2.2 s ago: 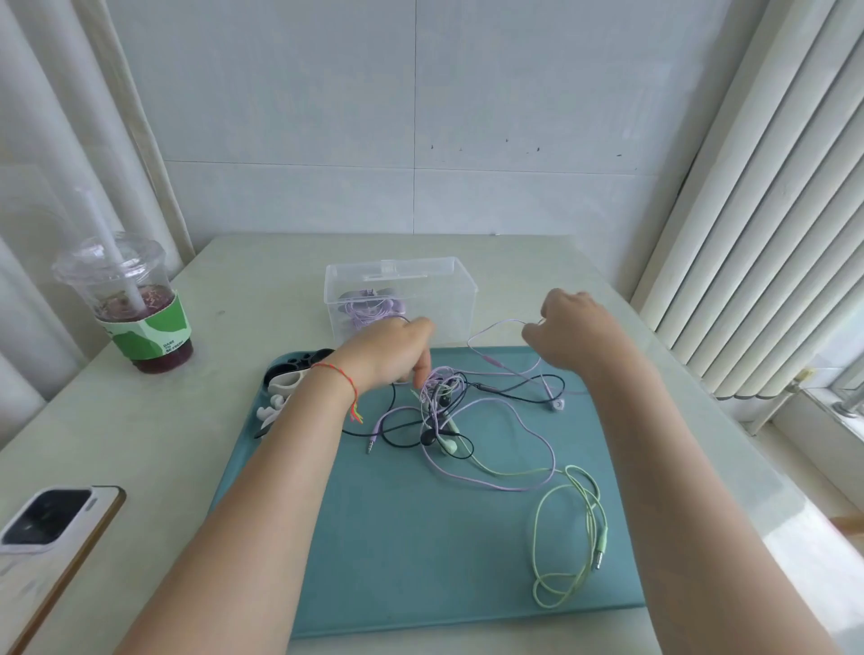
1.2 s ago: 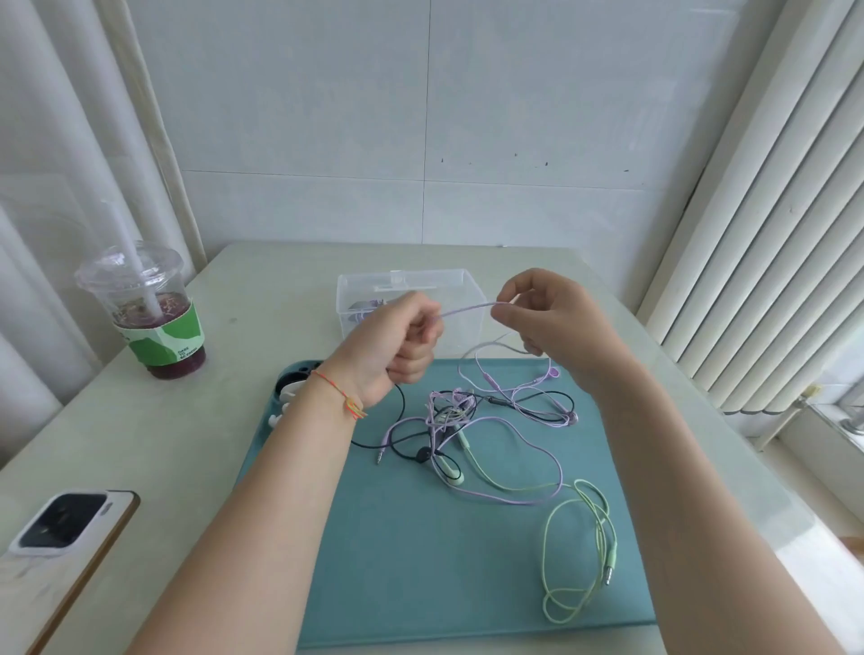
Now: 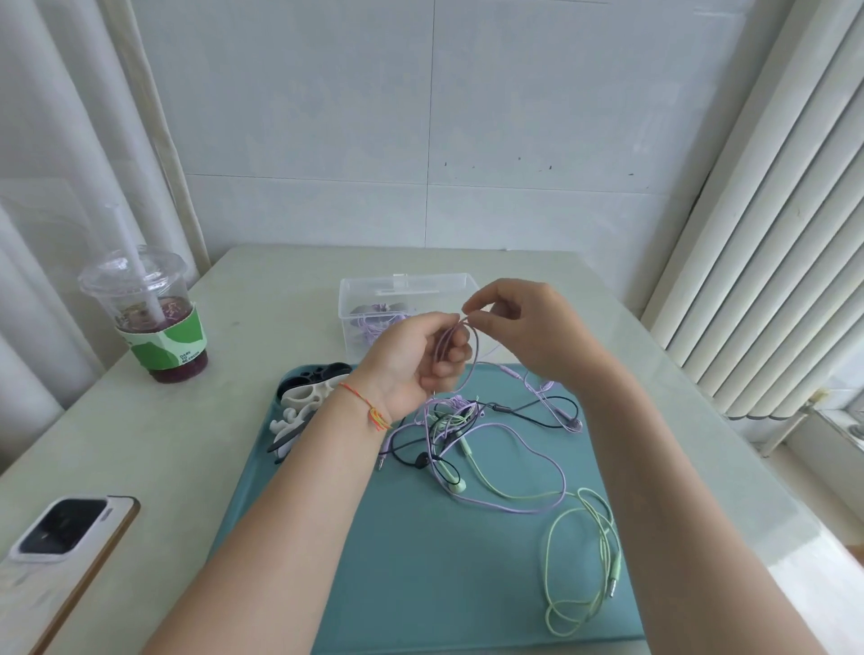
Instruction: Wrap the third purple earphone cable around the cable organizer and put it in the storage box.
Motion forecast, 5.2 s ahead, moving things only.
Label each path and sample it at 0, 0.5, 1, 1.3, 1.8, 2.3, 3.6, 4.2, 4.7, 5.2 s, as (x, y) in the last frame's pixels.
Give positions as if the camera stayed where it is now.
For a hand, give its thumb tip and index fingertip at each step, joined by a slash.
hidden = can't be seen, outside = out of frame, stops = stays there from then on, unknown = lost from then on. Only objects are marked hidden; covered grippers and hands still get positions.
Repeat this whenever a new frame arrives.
purple earphone cable: (459, 348) (462, 351) (439, 338) (463, 342) (426, 331) (442, 328) (415, 345) (431, 354) (413, 328) (411, 336)
left hand: (457, 320)/(459, 341) (469, 311)/(481, 310) (441, 317)/(460, 323) (461, 330)/(466, 348) (429, 294)/(447, 297) (448, 309)/(460, 330) (429, 329)/(441, 337) (427, 322)/(427, 343) (406, 298)/(421, 293) (419, 330)/(434, 326)
right hand: (471, 314)/(467, 317) (477, 304)/(465, 315) (461, 342)/(461, 357) (488, 306)/(480, 315) (450, 355)/(445, 373) (456, 304)/(450, 315) (420, 337)/(434, 355) (432, 315)/(441, 323) (427, 336)/(435, 363) (432, 332)/(432, 348)

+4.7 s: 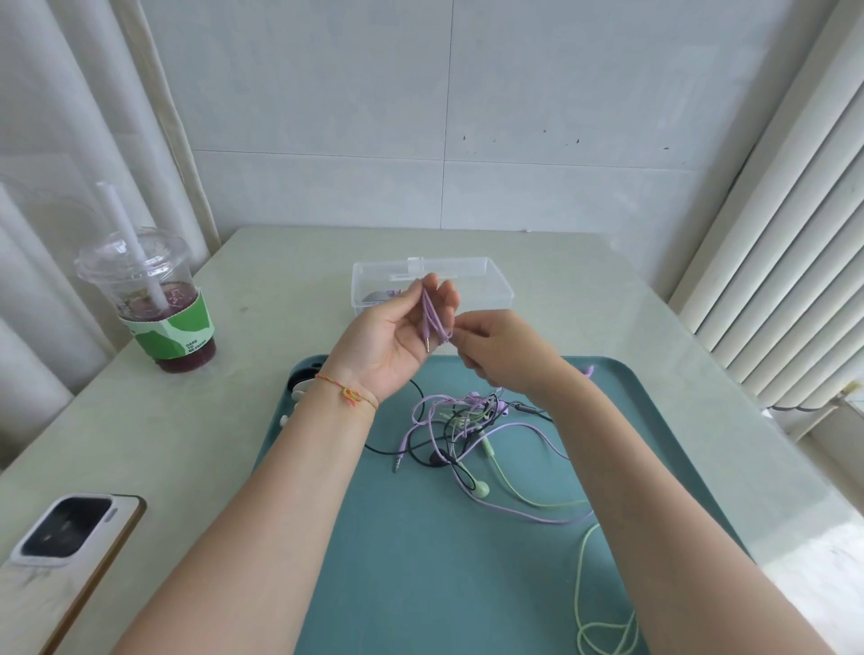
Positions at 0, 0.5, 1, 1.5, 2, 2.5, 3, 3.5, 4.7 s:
purple earphone cable: (433, 319) (431, 328) (465, 334) (435, 311) (421, 301) (452, 353) (444, 366) (448, 370) (459, 364)
black clip cable organizer: (305, 374) (305, 374) (305, 374) (305, 374) (305, 374) (305, 374) (305, 374) (305, 374) (413, 321)
left hand: (427, 285)/(444, 281) (439, 320)/(456, 316) (453, 301)/(464, 323) (421, 281)/(438, 275) (414, 279)/(433, 290) (443, 323)/(450, 350) (432, 291)/(444, 344) (435, 298)/(442, 338) (418, 312)/(407, 329)
right hand: (448, 327)/(457, 356) (454, 323)/(454, 340) (477, 292)/(471, 303) (459, 341)/(450, 364) (464, 338)/(462, 349) (452, 328)/(461, 327) (440, 345)/(443, 331) (450, 343)/(439, 340) (470, 337)/(461, 335)

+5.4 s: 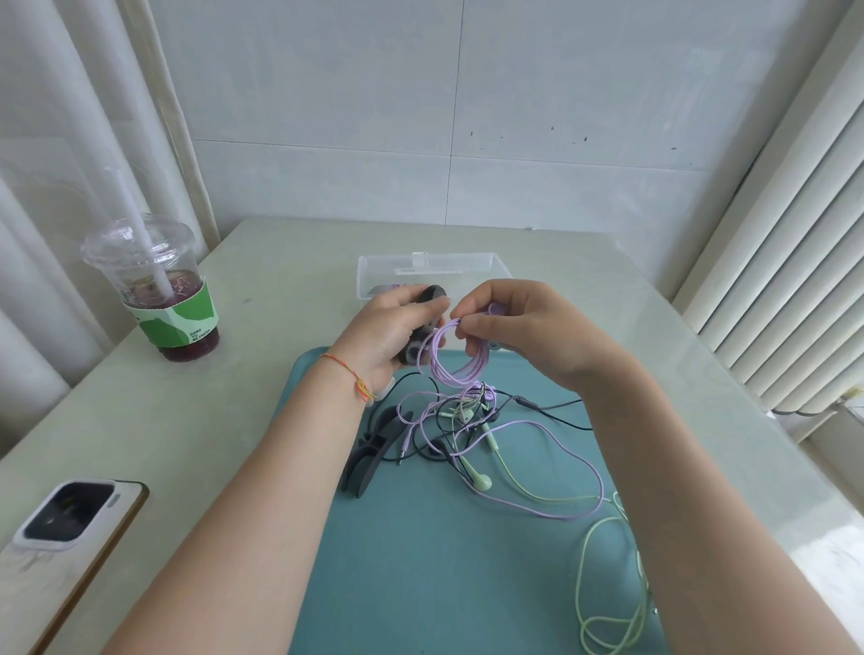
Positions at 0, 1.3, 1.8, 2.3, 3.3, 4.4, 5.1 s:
purple earphone cable: (459, 351) (470, 335) (473, 350) (465, 327) (457, 331) (440, 314) (451, 314)
black clip cable organizer: (424, 317) (440, 332) (455, 322) (459, 305) (451, 316) (427, 301) (440, 304)
left hand: (448, 301)/(449, 301) (444, 306)/(451, 331) (485, 307)/(463, 331) (464, 281)/(467, 291) (451, 284)/(463, 286) (402, 280)/(407, 281) (412, 281)/(423, 286)
right hand: (463, 325)/(457, 322) (484, 310)/(474, 306) (483, 323)/(472, 322) (478, 293)/(469, 296) (467, 304)/(457, 303) (472, 312)/(451, 307) (484, 326)/(462, 309)

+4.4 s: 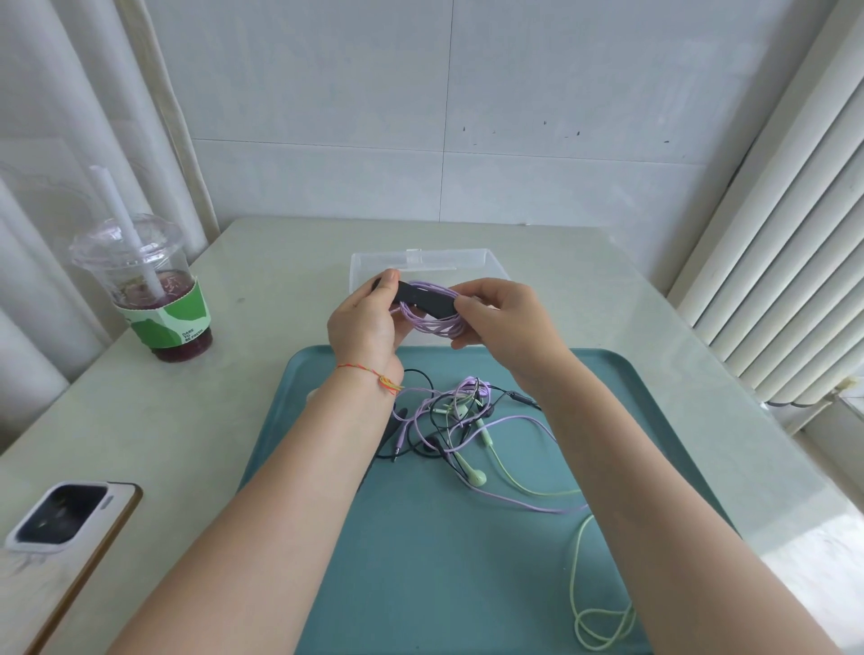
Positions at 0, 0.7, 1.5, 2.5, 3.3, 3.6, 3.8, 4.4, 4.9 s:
purple earphone cable: (435, 311) (447, 310) (462, 309) (461, 304) (454, 299) (448, 317) (460, 324) (470, 330) (455, 324)
black clip cable organizer: (421, 297) (433, 299) (450, 304) (450, 298) (449, 283) (448, 281) (449, 290) (457, 297) (451, 286)
left hand: (397, 276)/(401, 278) (407, 277)/(417, 283) (444, 299)/(456, 283) (460, 303)/(464, 287) (452, 287)/(450, 271) (448, 286)/(452, 272) (454, 294)/(457, 277) (440, 311)/(457, 283) (434, 289)/(409, 283)
right hand: (467, 307)/(446, 303) (479, 322)/(457, 304) (473, 306)/(468, 303) (486, 297)/(465, 284) (469, 297)/(470, 291) (458, 306)/(467, 304) (468, 289)/(473, 287) (468, 301)/(485, 308) (463, 293)/(485, 307)

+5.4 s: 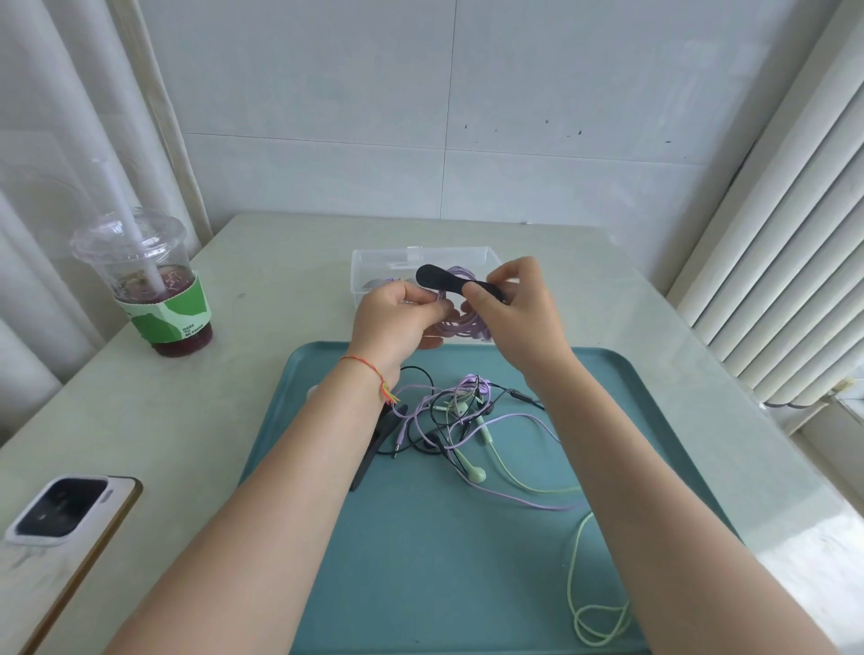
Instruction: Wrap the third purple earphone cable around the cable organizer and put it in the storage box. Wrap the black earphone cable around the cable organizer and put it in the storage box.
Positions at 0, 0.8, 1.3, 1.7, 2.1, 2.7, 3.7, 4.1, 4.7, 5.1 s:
purple earphone cable: (462, 311) (442, 269) (396, 302) (404, 312) stops
black clip cable organizer: (456, 284) (435, 248) (391, 308) (405, 309) stops
purple earphone cable: (493, 443) (493, 443) (493, 443) (493, 443) (493, 443) (455, 376) (429, 356) (448, 367) (447, 357) (439, 352)
left hand: (448, 304)/(438, 303) (367, 288)/(374, 276) (348, 278)/(363, 259) (359, 284)/(372, 264) (402, 329)/(419, 340) (430, 293)/(437, 297) (377, 269)/(393, 272) (419, 296)/(435, 291) (415, 273)/(427, 288) (430, 287)/(422, 319)
right hand: (469, 287)/(490, 282) (457, 259)/(455, 249) (410, 298)/(404, 302) (420, 253)/(423, 257) (423, 374)/(427, 376) (456, 317)/(459, 324) (464, 336)/(459, 328) (453, 318)/(447, 317) (466, 305)/(463, 308) (480, 276)/(474, 285)

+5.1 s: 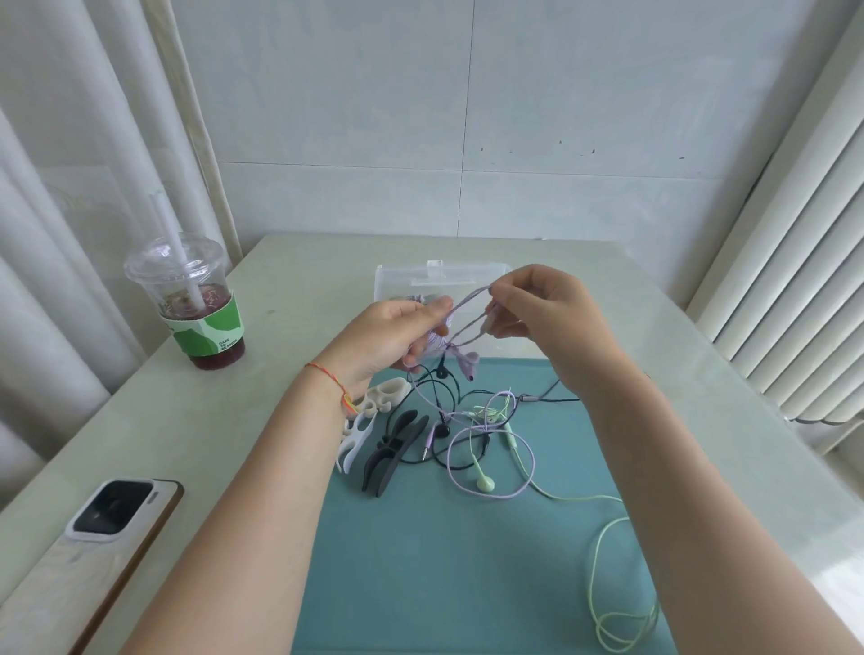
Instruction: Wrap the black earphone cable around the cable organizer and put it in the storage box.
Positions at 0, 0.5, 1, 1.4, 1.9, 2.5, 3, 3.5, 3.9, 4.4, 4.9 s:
purple earphone cable: (459, 365) (469, 379) (468, 380) (467, 378) (470, 358) (456, 339) (456, 360) (474, 373) (479, 376) (477, 372) (475, 369)
black earphone cable: (451, 409) (451, 409) (451, 409) (451, 409) (451, 409) (451, 409) (451, 409) (495, 398) (496, 394) (496, 393) (499, 387)
left hand: (449, 303)/(442, 333) (455, 312)/(459, 307) (441, 305)/(451, 298) (432, 306)/(439, 298) (397, 280)/(404, 276) (389, 277)/(401, 295) (418, 297)/(430, 309) (440, 318)/(445, 334) (462, 342)/(454, 354) (456, 328)/(461, 338) (467, 329)/(471, 342)
right hand: (498, 292)/(492, 300) (472, 306)/(474, 322) (472, 318)/(457, 334) (473, 330)/(489, 332) (474, 321)/(480, 346) (495, 342)/(490, 339) (498, 330)/(510, 340) (477, 330)/(483, 343) (482, 315)/(476, 325) (475, 323)/(467, 331) (497, 304)/(486, 307)

